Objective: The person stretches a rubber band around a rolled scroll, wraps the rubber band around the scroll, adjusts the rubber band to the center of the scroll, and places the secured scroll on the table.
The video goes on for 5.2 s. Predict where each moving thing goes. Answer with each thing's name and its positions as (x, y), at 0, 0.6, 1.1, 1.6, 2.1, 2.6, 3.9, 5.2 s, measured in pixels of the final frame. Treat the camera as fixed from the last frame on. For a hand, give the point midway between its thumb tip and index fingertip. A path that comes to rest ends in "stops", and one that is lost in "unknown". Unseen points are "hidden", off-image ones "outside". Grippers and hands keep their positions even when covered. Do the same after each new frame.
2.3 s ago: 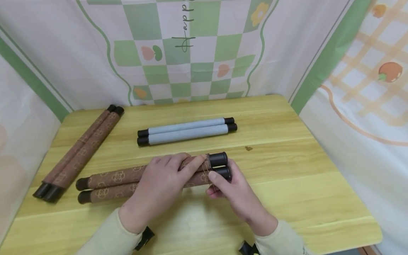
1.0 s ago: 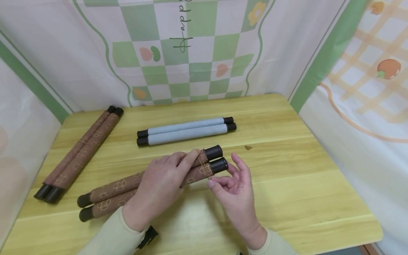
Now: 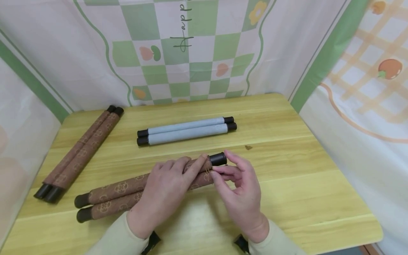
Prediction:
brown patterned scroll: (153, 188) (154, 189) (158, 194) (160, 194) (161, 196) (172, 190) (174, 190) (181, 191)
thin yellow rubber band: (208, 171) (210, 176) (212, 185) hidden hidden hidden hidden hidden
left hand: (207, 164) (205, 166) (208, 173) (208, 177) (214, 179) (188, 183) (166, 190) (174, 191)
right hand: (228, 165) (222, 173) (224, 182) (216, 186) (211, 187) (221, 184) (227, 182) (208, 188)

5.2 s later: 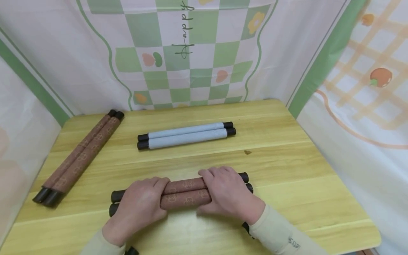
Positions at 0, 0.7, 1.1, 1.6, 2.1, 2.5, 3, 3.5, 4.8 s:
brown patterned scroll: (181, 194) (177, 189) (179, 192) (181, 195) (184, 196) (188, 196) (182, 186) (185, 186) (188, 192)
right hand: (208, 191) (225, 184) (221, 189) (214, 193) (208, 195) (205, 197) (223, 181) (224, 182) (215, 191)

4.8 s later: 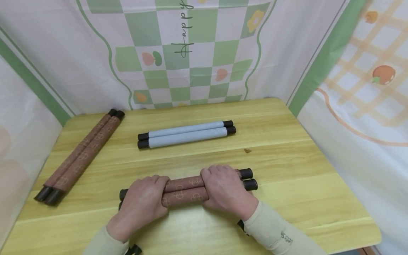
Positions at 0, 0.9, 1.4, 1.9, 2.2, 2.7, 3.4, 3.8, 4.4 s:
left hand: (173, 193) (178, 195) (173, 189) (176, 191) (177, 193) (180, 195) (179, 190) stops
right hand: (215, 189) (202, 195) (219, 183) (218, 189) (214, 191) (207, 193) (206, 188) (215, 185) (210, 190)

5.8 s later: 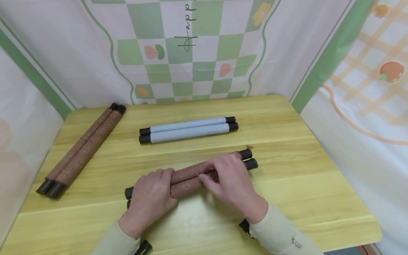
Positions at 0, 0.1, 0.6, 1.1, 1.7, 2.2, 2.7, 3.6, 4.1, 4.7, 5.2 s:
brown patterned scroll: (193, 178) (193, 178) (193, 177) (189, 173) (175, 165) (131, 146) (104, 148) (102, 151) (102, 151) (103, 153) (102, 158)
thin yellow rubber band: (200, 175) (200, 175) (197, 174) (195, 170) (179, 161) (135, 139) (109, 139) (107, 142) (107, 143) (108, 145) (107, 148)
left hand: (180, 183) (181, 182) (182, 178) (179, 177) (168, 174) (131, 160) (109, 160) (107, 160) (108, 164) (107, 167) (145, 158)
right hand: (211, 173) (211, 176) (212, 175) (214, 173) (215, 169) (221, 164) (224, 166) (223, 167) (223, 169) (230, 168) (251, 150)

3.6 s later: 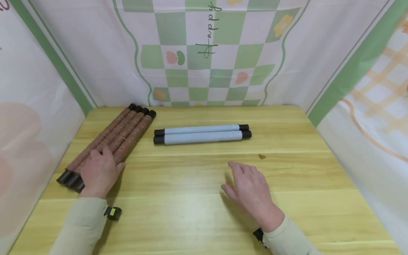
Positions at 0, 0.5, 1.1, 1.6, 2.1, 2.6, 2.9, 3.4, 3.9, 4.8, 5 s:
thin yellow rubber band: (262, 157) (262, 157) (262, 157) (261, 156) (260, 156) (259, 156) (253, 157) (218, 172) (208, 176) (208, 173) (208, 172)
left hand: (123, 157) (124, 161) (123, 164) (159, 158) (201, 171) (212, 179) (214, 181) (219, 173) (217, 176) (214, 168) (215, 170)
right hand: (235, 174) (235, 176) (241, 175) (264, 159) (269, 157) (272, 161) (264, 160) (227, 169) (217, 177) (218, 175) (219, 172)

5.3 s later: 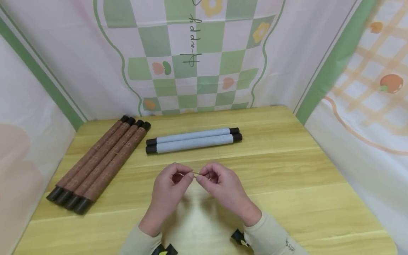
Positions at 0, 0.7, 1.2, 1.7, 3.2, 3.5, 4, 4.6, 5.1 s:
thin yellow rubber band: (195, 174) (200, 173) (198, 179) (198, 179) (187, 176) (193, 191) (200, 184) (211, 175) (219, 178)
left hand: (202, 174) (201, 174) (204, 175) (203, 181) (196, 169) (205, 176) (204, 175) (220, 182) (206, 149)
right hand: (207, 177) (212, 172) (207, 174) (208, 176) (200, 181) (199, 176) (211, 181) (222, 170) (222, 172)

